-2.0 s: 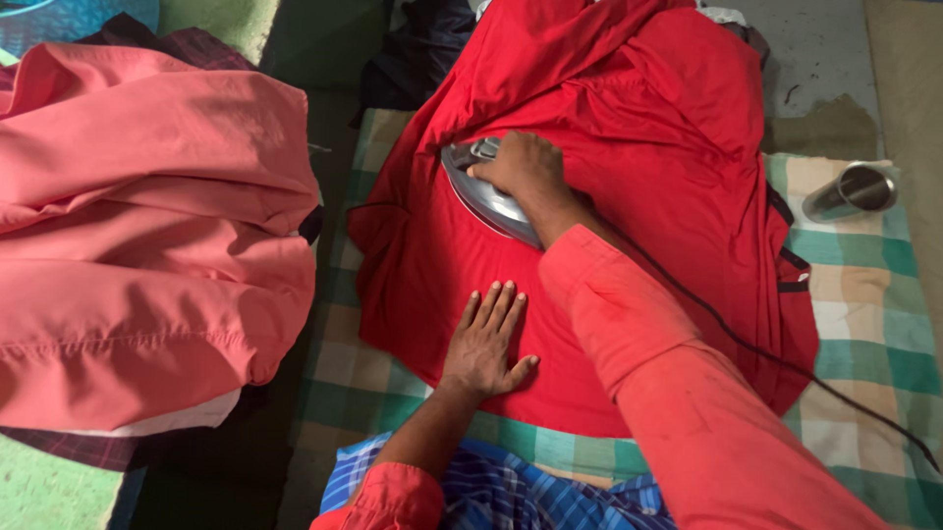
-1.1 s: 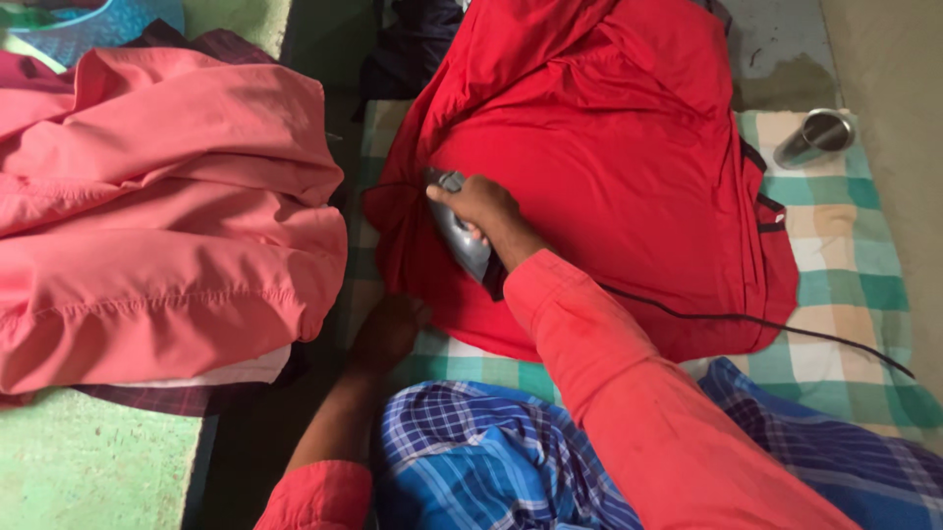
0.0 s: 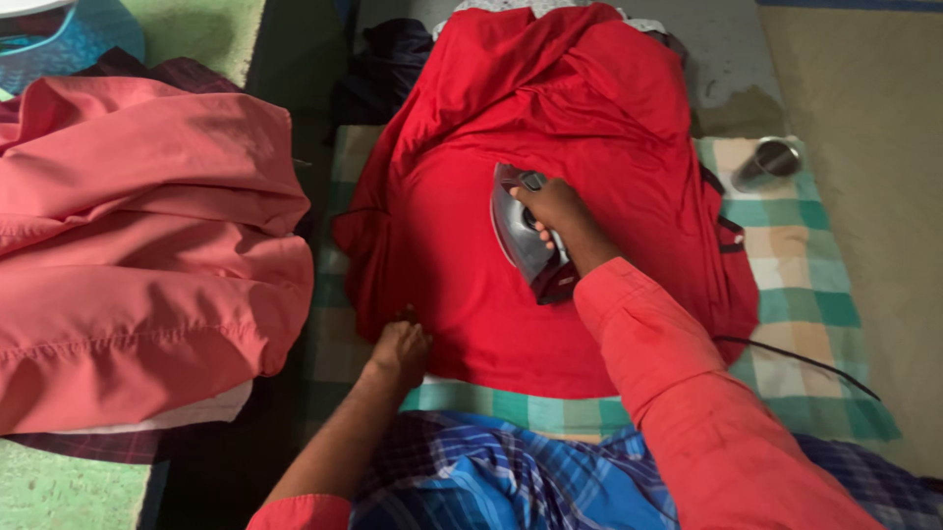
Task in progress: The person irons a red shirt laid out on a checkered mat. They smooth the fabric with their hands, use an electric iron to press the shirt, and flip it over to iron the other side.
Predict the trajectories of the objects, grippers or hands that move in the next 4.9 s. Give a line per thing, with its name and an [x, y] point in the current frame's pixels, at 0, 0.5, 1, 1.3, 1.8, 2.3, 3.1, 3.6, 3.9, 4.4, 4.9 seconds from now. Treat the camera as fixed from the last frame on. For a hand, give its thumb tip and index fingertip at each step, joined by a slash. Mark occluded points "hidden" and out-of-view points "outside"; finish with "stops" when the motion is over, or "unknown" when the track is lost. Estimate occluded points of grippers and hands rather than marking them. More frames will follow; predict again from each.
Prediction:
grey and maroon electric iron: [530, 233] [631, 252] [701, 284] [679, 310] [661, 369] [621, 316] [589, 360] [687, 304] [681, 245] [684, 266] [690, 351]
left hand: [419, 362]/[413, 347] [460, 365]/[454, 280] [461, 371]/[460, 277] [448, 382]/[463, 282] [538, 398]/[544, 374] [540, 393]/[541, 389] [520, 405]/[525, 388] [537, 388]/[557, 333] [534, 384]/[553, 337] [534, 381]/[551, 338] [533, 366]/[533, 359]
right hand: [514, 190]/[528, 208] [619, 205]/[633, 225] [681, 248]/[696, 263] [660, 310]/[667, 283] [653, 379]/[655, 343] [600, 312]/[615, 287] [560, 364]/[573, 331] [660, 271]/[691, 272] [661, 203]/[677, 219] [653, 230]/[674, 250] [659, 344]/[673, 321]

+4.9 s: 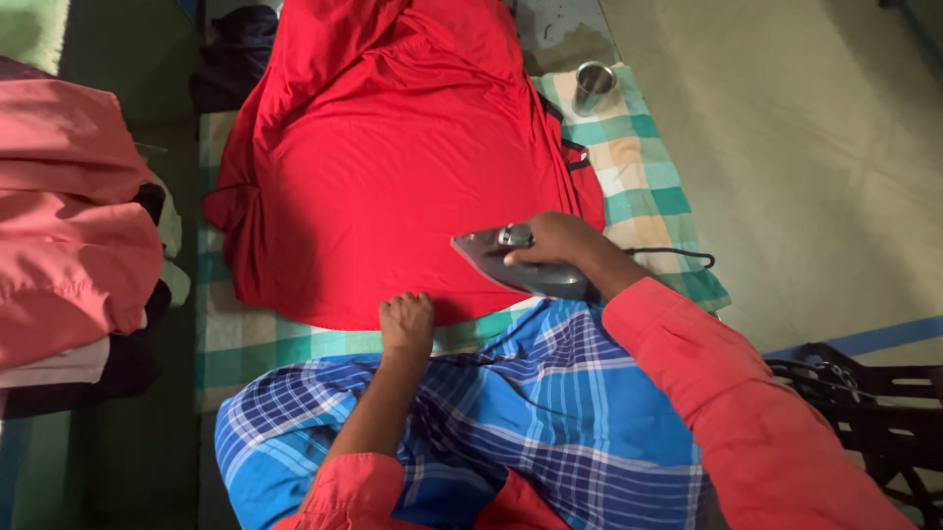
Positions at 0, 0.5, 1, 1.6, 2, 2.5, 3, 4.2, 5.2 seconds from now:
grey and maroon electric iron: [528, 261] [576, 197] [656, 152] [661, 188] [658, 191] [655, 182] stops
red shirt: [401, 155] [401, 155] [401, 155] [401, 155] [401, 155] [401, 155] [407, 163] [412, 204] [421, 218]
left hand: [419, 312]/[418, 306] [418, 329]/[408, 310] [420, 340]/[409, 313] [424, 332]/[411, 316] [423, 334]/[411, 314] [381, 327]/[386, 304] [305, 317]/[312, 295] [284, 357]/[290, 352] [349, 221]/[340, 212]
right hand: [511, 264]/[528, 243] [578, 197]/[595, 192] [649, 174]/[666, 172] [633, 219]/[644, 221] [630, 238]/[644, 224] [639, 275]/[651, 274] [517, 300]/[501, 284] [589, 304]/[594, 303] [509, 208]/[516, 205]

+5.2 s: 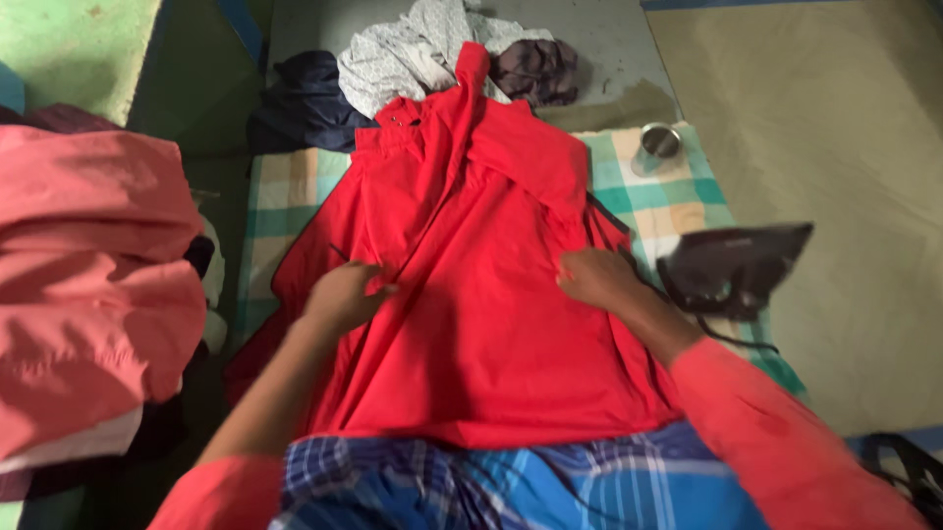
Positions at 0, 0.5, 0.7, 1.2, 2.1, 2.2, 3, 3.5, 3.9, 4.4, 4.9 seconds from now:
red shirt: [464, 280] [469, 274] [463, 283] [460, 281] [468, 276] [468, 277] [453, 282] [448, 268] [448, 268] [456, 281] [458, 280]
left hand: [391, 289]/[381, 277] [384, 182]/[351, 165] [285, 202]/[258, 197] [357, 216]/[336, 180] [367, 195]/[348, 158] [375, 196]/[361, 160] [453, 263]/[436, 227] [457, 266]/[438, 228] [453, 285]/[438, 245] [353, 392]/[356, 361] [334, 354]/[318, 347]
right hand: [562, 279]/[569, 275] [550, 162]/[569, 149] [583, 153]/[620, 147] [542, 194]/[549, 159] [573, 160]/[574, 157] [555, 164]/[549, 151] [535, 141]/[544, 127] [514, 290]/[510, 264] [623, 369]/[599, 364] [629, 385]/[623, 385] [632, 384]/[623, 386]

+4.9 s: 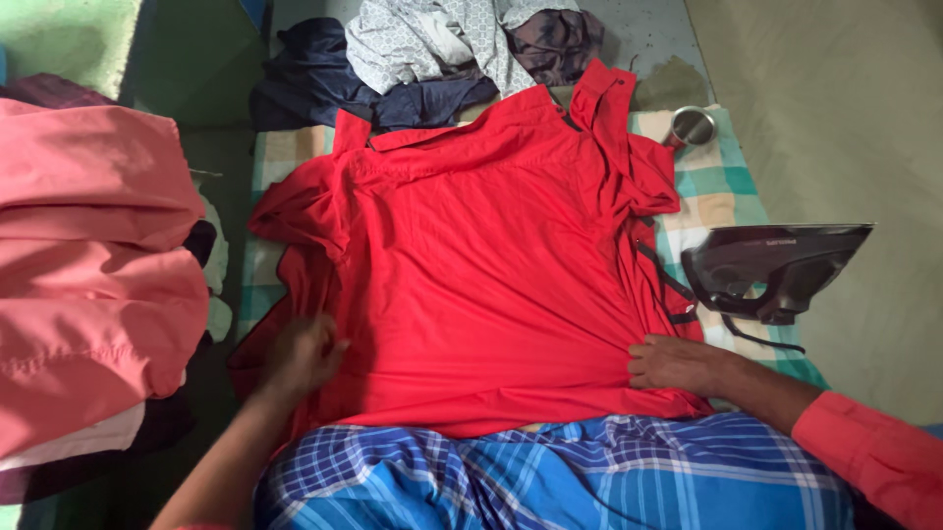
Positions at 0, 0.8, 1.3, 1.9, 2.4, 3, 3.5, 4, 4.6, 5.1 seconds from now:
grey and maroon electric iron: [769, 269] [769, 269] [769, 269] [769, 269] [769, 269] [769, 269] [764, 249] [685, 237] [575, 269] [565, 223]
red shirt: [474, 268] [464, 257] [458, 254] [463, 258] stops
left hand: [346, 344]/[329, 337] [452, 316]/[449, 269] [485, 295]/[470, 252] [425, 202]/[413, 169] [432, 242]/[424, 205] [501, 396]/[501, 358] [504, 430]/[513, 350] [498, 395]/[507, 341] [502, 408]/[507, 346] [502, 418]/[508, 348]
right hand: [656, 384]/[645, 384] [603, 243]/[615, 231] [597, 221]/[607, 216] [526, 187]/[529, 161] [569, 236]/[564, 223] [670, 354]/[679, 341] [736, 308]/[742, 279] [681, 235]/[690, 217] [558, 223]/[575, 231] [554, 180]/[568, 191]

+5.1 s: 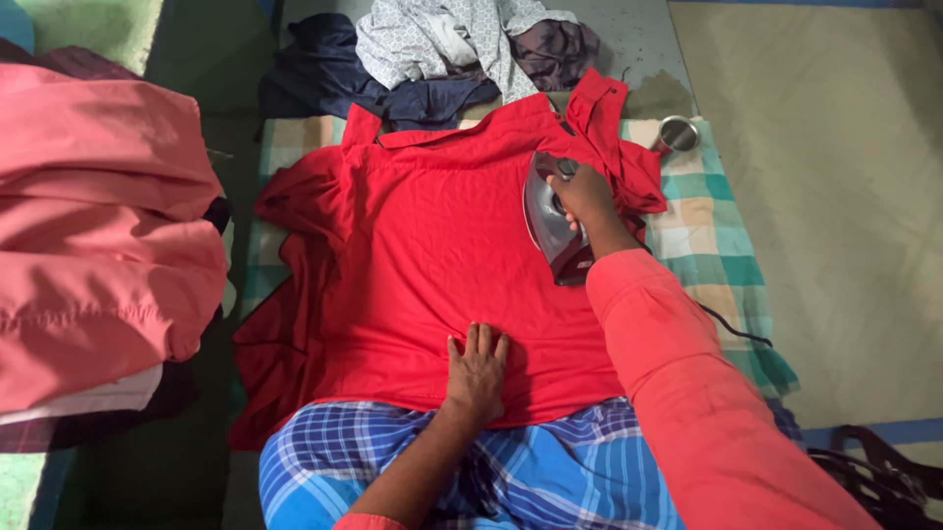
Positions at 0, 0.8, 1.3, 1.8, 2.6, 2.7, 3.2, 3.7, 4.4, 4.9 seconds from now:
grey and maroon electric iron: [557, 218] [568, 233] [564, 246] [528, 287] [502, 253] [500, 274] [480, 258] [474, 230] [437, 296] [409, 291]
left hand: [494, 399]/[502, 334] [485, 370]/[467, 290] [477, 370]/[463, 287] [473, 384]/[463, 348] [461, 344]/[464, 318] [457, 344]/[455, 331] [438, 294]/[422, 244] [393, 284]/[363, 244] [372, 329]/[379, 313] [375, 318]/[374, 322]
right hand: [548, 179]/[561, 190] [559, 192]/[572, 202] [552, 206]/[561, 217] [513, 247]/[532, 257] [487, 213]/[497, 230] [484, 237]/[496, 249] [463, 215]/[479, 234] [456, 189]/[467, 203] [412, 272]/[440, 267] [380, 266]/[407, 266]

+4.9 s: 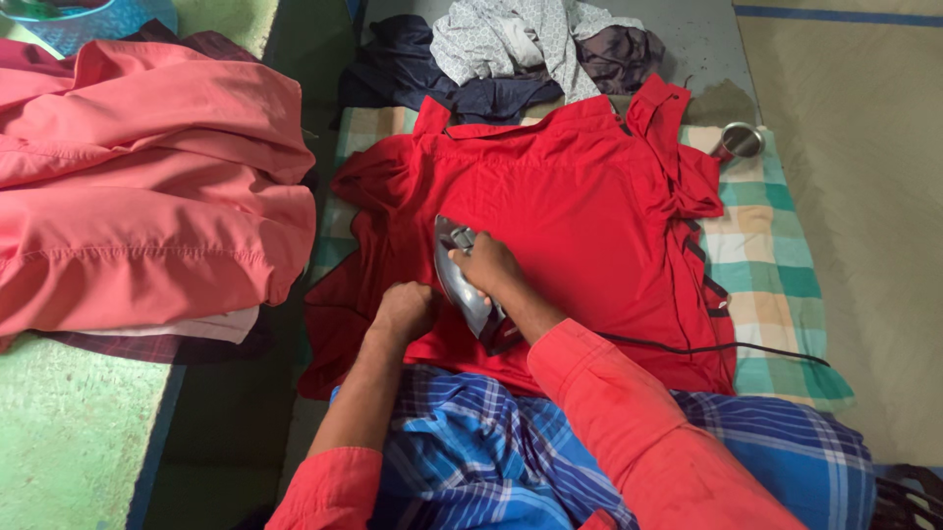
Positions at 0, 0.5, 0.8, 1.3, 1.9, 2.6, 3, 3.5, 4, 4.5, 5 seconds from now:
grey and maroon electric iron: [473, 281] [492, 242] [487, 217] [507, 175] [539, 194] [547, 317] [528, 262] [466, 269] [441, 243] [494, 246] [587, 259]
left hand: [433, 305]/[431, 309] [446, 301]/[446, 268] [455, 297]/[450, 256] [452, 296]/[454, 252] [442, 282]/[455, 255] [440, 303]/[442, 260] [434, 329]/[426, 294] [388, 253]/[384, 256] [380, 250]/[378, 248] [465, 294]/[437, 244] [483, 313]/[449, 254]
right hand: [451, 254]/[473, 258] [478, 224]/[501, 211] [473, 201]/[494, 185] [499, 167]/[508, 148] [531, 191]/[534, 174] [540, 322]/[549, 293] [516, 257]/[532, 236] [439, 245]/[470, 259] [421, 192]/[431, 219] [477, 207]/[492, 229] [578, 219]/[586, 240]

